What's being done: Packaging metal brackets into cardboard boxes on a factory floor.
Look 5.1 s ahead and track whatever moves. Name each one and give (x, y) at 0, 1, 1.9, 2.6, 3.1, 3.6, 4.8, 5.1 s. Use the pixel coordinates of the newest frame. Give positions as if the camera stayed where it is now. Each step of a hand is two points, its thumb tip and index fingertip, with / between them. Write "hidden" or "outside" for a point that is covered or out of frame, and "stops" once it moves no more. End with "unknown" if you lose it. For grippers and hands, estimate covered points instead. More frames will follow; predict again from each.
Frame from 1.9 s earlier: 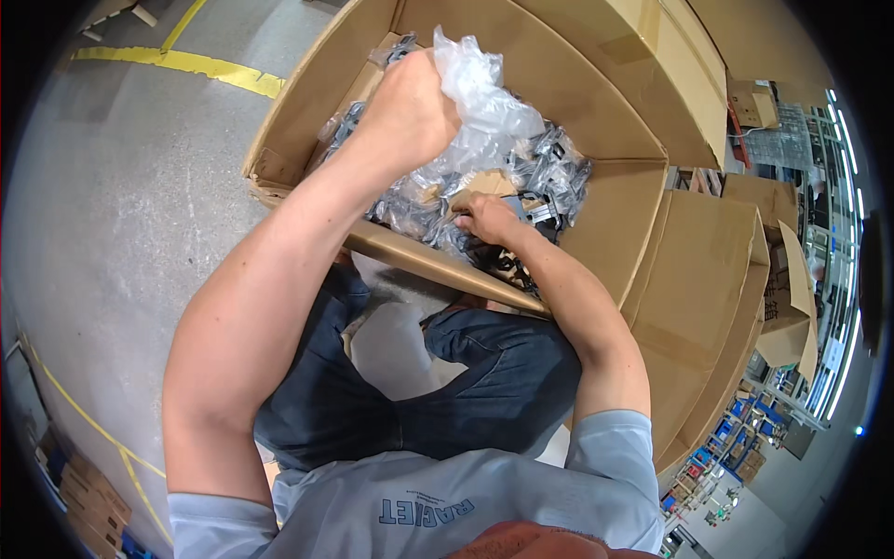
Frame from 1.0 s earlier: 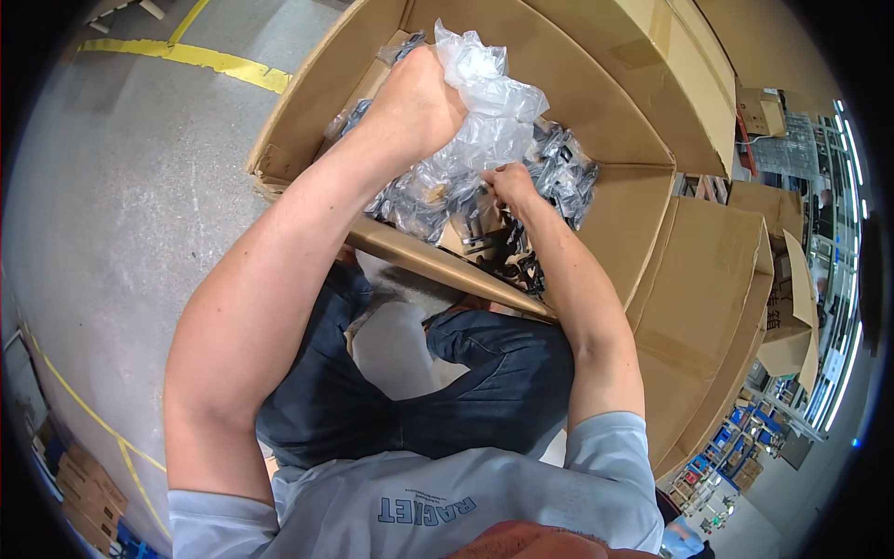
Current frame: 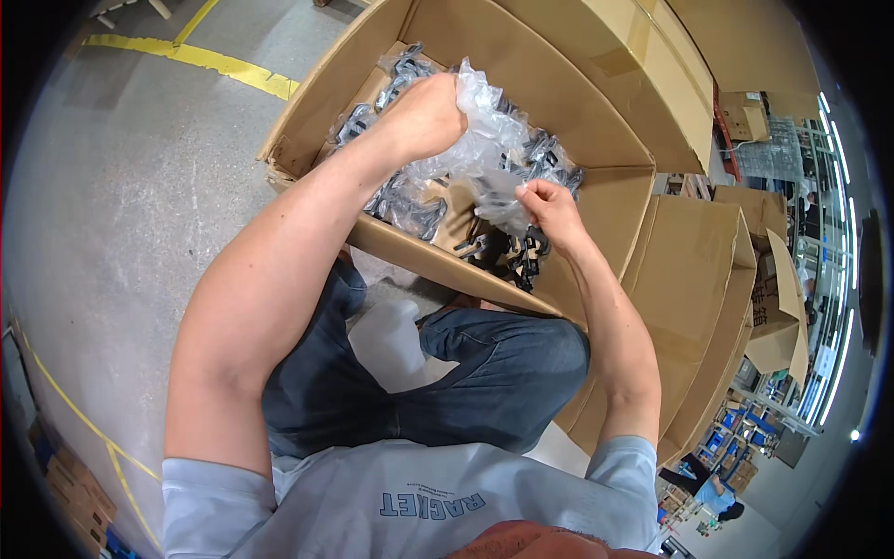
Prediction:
bunch of clear plastic bags: (483, 119) (431, 83) (397, 100) (398, 100) (407, 125) (408, 115) (399, 80) (396, 80)
clear plastic bag: (501, 200) (447, 113) hidden hidden hidden hidden hidden hidden
clear plastic bag: (412, 207) (412, 207) (412, 207) (412, 207) (412, 207) (412, 207) (419, 179) (416, 175)
left hand: (450, 120)/(458, 117) (398, 89)/(399, 93) (396, 95)/(389, 85) (401, 94)/(395, 88) (411, 124)/(427, 110) (399, 119)/(404, 112) (396, 80)/(395, 67) (397, 82)/(395, 68)
right hand: (518, 196)/(520, 207) (461, 119)/(451, 120) (420, 171)/(425, 171) (434, 172)/(437, 179) (453, 131)/(452, 141) (449, 211)/(464, 222) (415, 151)/(417, 154) (413, 146)/(414, 145)

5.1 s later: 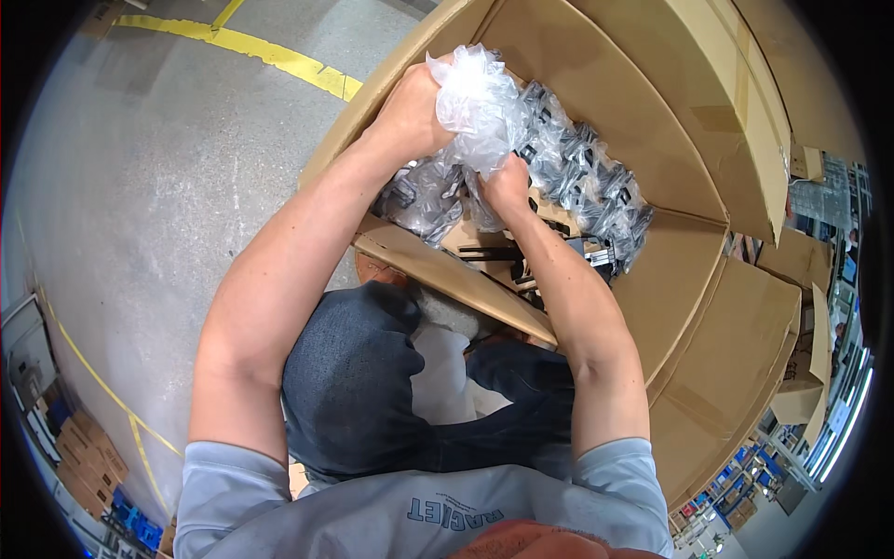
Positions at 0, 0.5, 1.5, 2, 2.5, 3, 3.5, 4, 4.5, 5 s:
bunch of clear plastic bags: (478, 103) (482, 106) (485, 101) (482, 102) (480, 104) (483, 101) (486, 122) (502, 127) (452, 80) (459, 78)
clear plastic bag: (486, 203) (529, 210) (553, 273) (500, 269) (515, 262) (496, 273) (543, 289) hidden hidden hidden
clear plastic bag: hidden hidden (447, 216) (447, 216) (447, 216) (443, 213) (478, 231) hidden hidden hidden
right hand: (483, 165)/(483, 163) (531, 169)/(533, 176) (534, 246)/(532, 243) (483, 235)/(485, 231) (508, 223)/(514, 210) (475, 243)/(480, 242) (504, 249)/(502, 254) (507, 104)/(499, 88) (476, 124)/(469, 116) (439, 142)/(440, 129)

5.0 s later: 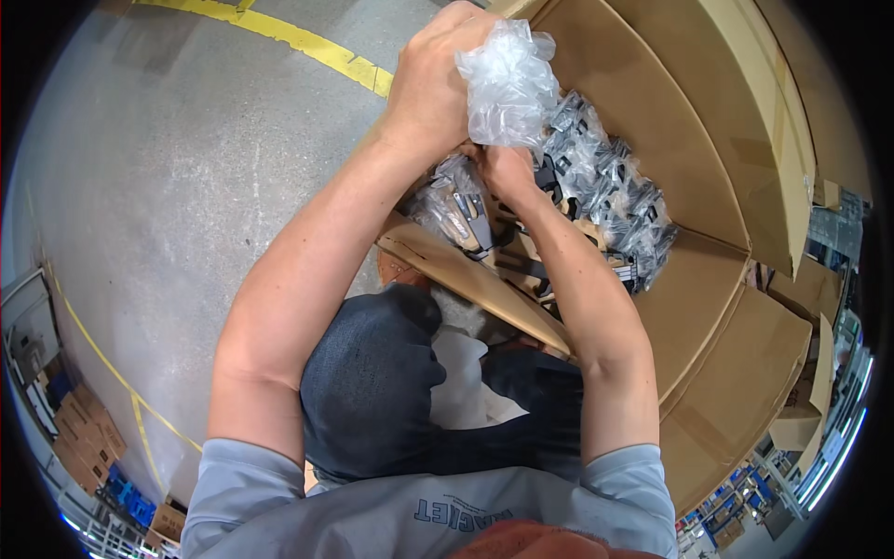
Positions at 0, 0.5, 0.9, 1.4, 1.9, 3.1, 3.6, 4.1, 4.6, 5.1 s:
bunch of clear plastic bags: (513, 86) (519, 86) (519, 86) (519, 88) (534, 135) (485, 134) (482, 140) (488, 125) (475, 126) (483, 131)
clear plastic bag: (444, 204) (447, 212) (448, 202) (476, 184) hidden hidden hidden hidden hidden hidden
right hand: (475, 144)/(476, 131) (457, 174)/(455, 170) (466, 183)/(468, 184) (500, 158)/(491, 159) (596, 107)/(582, 98) (594, 168)/(597, 162) (586, 186)/(590, 194) (588, 186)/(593, 193) (539, 146)/(539, 147) (534, 151)/(532, 154)

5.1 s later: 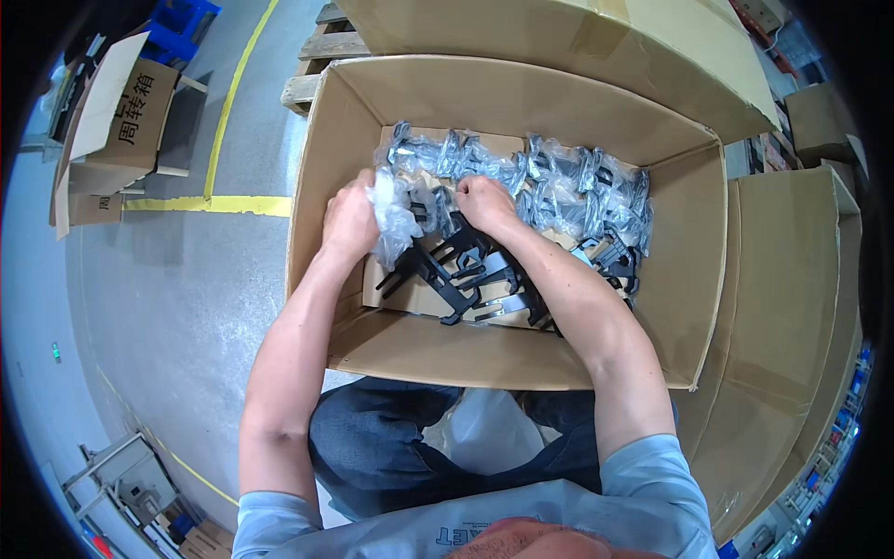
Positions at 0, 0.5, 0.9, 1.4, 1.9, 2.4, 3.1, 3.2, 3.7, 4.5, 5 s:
bunch of clear plastic bags: (394, 217) (368, 200) (381, 213) (395, 242) (402, 236) (408, 200) (374, 215) (368, 231) (353, 255) (482, 245) (464, 225)
clear plastic bag: (436, 204) (436, 209) (428, 202) (423, 209) (425, 202) (455, 239) (528, 231) (527, 230) (541, 232) (520, 236) hidden
left hand: (380, 203)/(369, 194) (367, 195)/(365, 186) (378, 206)/(374, 197) (399, 223)/(387, 218) (395, 226)/(385, 217) (402, 182)/(400, 185) (380, 190)/(376, 196) (368, 209)/(360, 213) (351, 236)/(340, 228) (483, 241)/(484, 213) (455, 197)/(446, 187)
right hand: (460, 197)/(464, 199) (459, 192)/(460, 194) (445, 199)/(452, 198) (438, 200)/(447, 198) (449, 204)/(460, 209) (476, 245)/(492, 249) (554, 267)/(566, 269) (555, 265)/(566, 266) (569, 258)/(581, 261) (557, 244)/(552, 244) (537, 205)/(541, 201)

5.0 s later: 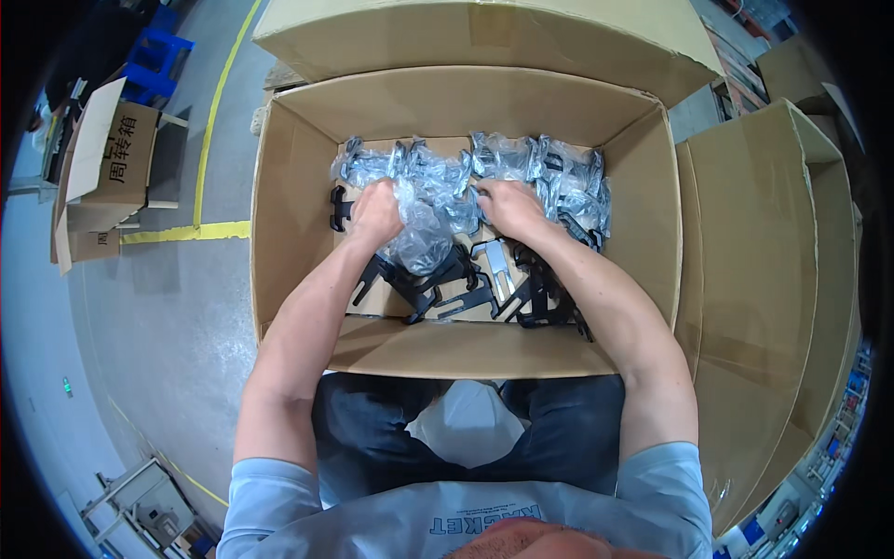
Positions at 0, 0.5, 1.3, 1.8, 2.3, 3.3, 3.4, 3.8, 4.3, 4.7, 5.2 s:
bunch of clear plastic bags: (419, 229) (424, 232) (383, 236) (370, 232) (364, 267) (401, 278) (399, 275) (398, 274) (336, 235) (333, 240) (342, 253)
clear plastic bag: (458, 210) (455, 217) (439, 190) (435, 177) (396, 200) (433, 212) (429, 208) (418, 220) hidden hidden hidden
left hand: (407, 204)/(400, 196) (395, 217)/(397, 214) (374, 209)/(374, 198) (351, 210)/(341, 197) (356, 247)/(352, 230) (387, 256)/(391, 220) (386, 255)/(389, 218) (392, 256)/(393, 219) (330, 224)/(325, 202) (313, 227)/(313, 211) (331, 236)/(333, 223)
right hand: (487, 202)/(493, 197) (477, 205)/(484, 210) (464, 183)/(477, 192) (473, 191)/(484, 198) (446, 198)/(456, 206) (456, 194)/(466, 199) (457, 191)/(467, 196) (431, 200)/(434, 208) (488, 177)/(480, 177) (461, 252)/(466, 235) (486, 201)/(484, 183)

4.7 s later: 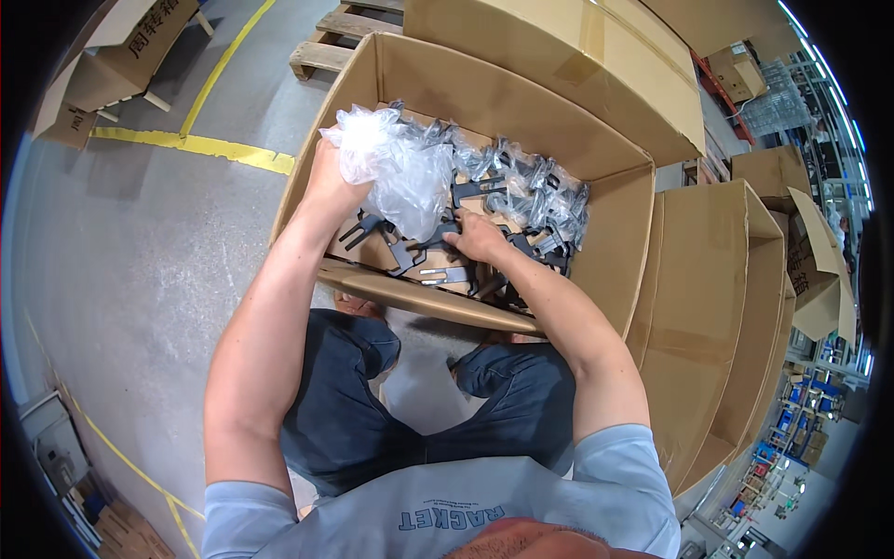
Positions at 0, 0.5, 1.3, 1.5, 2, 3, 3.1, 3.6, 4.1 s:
bunch of clear plastic bags: (394, 168) (400, 181) (411, 213) (422, 217) (440, 218) (433, 210) stops
clear plastic bag: (511, 208) (511, 208) (511, 208) (511, 208) (498, 205) stops
left hand: (385, 149)/(383, 138) (399, 163)/(400, 154) (410, 196)/(413, 186) (421, 200)/(427, 189) (438, 192)/(435, 183) (436, 188)/(433, 176) (430, 188)/(428, 177) stops
right hand: (452, 232)/(457, 220) (487, 195)/(489, 181) (519, 198)/(523, 201) (524, 202)/(529, 204) (511, 217)/(524, 217) (509, 228)/(518, 229) (510, 226)/(517, 229) stops

